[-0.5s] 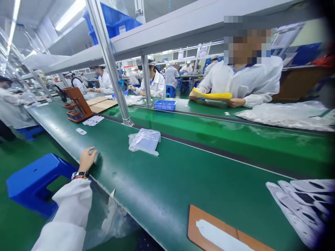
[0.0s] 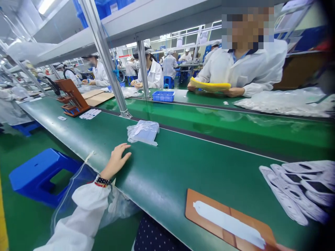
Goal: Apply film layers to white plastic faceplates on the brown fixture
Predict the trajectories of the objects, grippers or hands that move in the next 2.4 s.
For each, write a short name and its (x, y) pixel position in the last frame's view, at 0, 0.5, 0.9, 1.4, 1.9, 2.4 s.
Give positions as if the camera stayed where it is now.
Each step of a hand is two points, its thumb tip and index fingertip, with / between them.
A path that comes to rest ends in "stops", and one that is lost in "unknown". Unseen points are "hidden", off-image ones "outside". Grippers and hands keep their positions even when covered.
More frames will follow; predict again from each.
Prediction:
blue film strip: hidden hidden (152, 143) outside outside hidden
left hand: (130, 152)/(131, 146) (147, 142)/(151, 140) (149, 142)/(149, 144) (211, 231)/(218, 233) (207, 226)/(202, 229) outside

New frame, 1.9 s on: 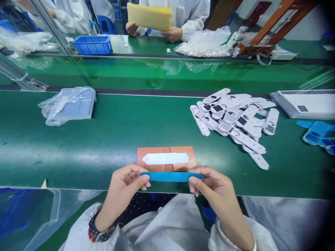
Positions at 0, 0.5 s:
left hand: (148, 174)/(146, 177) (170, 220)/(174, 238)
right hand: (188, 177)/(188, 175) (187, 240)/(168, 204)

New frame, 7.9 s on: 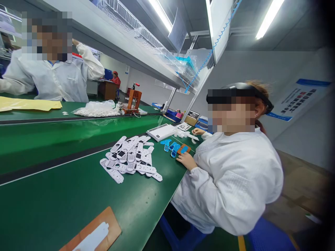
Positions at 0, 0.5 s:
right hand: (86, 234)/(84, 220) outside

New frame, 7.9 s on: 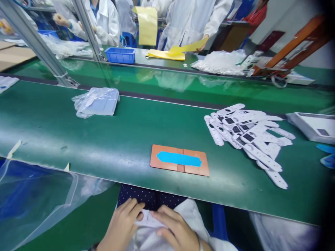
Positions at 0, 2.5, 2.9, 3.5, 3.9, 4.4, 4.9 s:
white plastic faceplate: (150, 219) hidden hidden hidden (185, 165) (184, 165) (180, 167)

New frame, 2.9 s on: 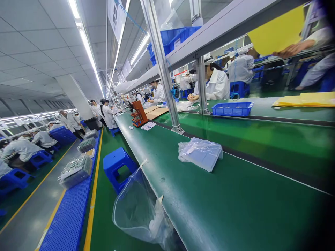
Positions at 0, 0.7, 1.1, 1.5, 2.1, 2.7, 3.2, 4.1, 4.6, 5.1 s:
white plastic faceplate: hidden hidden hidden hidden hidden outside outside hidden (183, 159) (183, 159)

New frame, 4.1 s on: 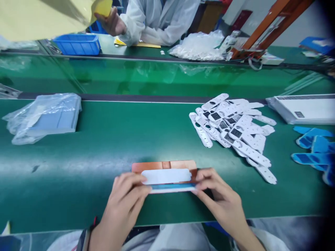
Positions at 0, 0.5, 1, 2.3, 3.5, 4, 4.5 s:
white plastic faceplate: (171, 190) outside outside outside hidden hidden hidden
blue film strip: hidden hidden hidden hidden (52, 137) (51, 140) (63, 139)
right hand: (195, 188)/(195, 191) (209, 153)/(206, 149) (205, 139)/(204, 135) (204, 140)/(201, 136) (203, 142)/(200, 137) stops

